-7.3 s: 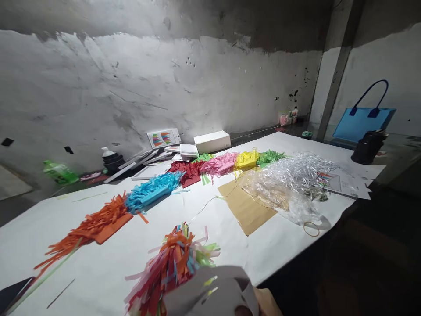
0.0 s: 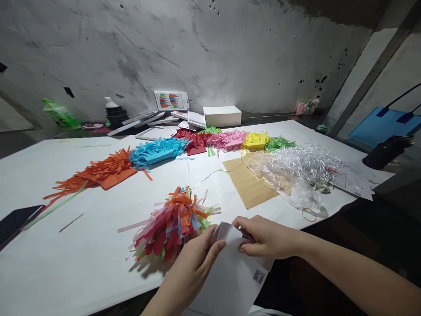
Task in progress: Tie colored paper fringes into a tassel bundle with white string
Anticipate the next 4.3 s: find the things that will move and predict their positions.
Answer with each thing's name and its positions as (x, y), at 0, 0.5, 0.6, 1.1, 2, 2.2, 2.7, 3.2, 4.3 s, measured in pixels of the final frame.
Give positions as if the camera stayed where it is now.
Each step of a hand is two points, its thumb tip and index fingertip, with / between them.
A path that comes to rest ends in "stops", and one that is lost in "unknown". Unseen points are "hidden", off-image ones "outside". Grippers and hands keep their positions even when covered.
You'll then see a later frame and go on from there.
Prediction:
left hand: (226, 241)/(224, 244) (228, 238)/(227, 246) (229, 239)/(228, 247) (229, 239)/(229, 249) (233, 239)/(229, 250) (234, 237)/(231, 247) (235, 237)/(231, 246) (237, 239)/(233, 247) (242, 242)/(237, 248)
right hand: (245, 251)/(236, 241) (245, 247)/(237, 238) (244, 246)/(237, 237) (248, 256)/(237, 244) (251, 250)/(244, 245) (251, 247)/(247, 244) (250, 246)/(245, 241) (252, 248)/(250, 242) (255, 256)/(255, 249)

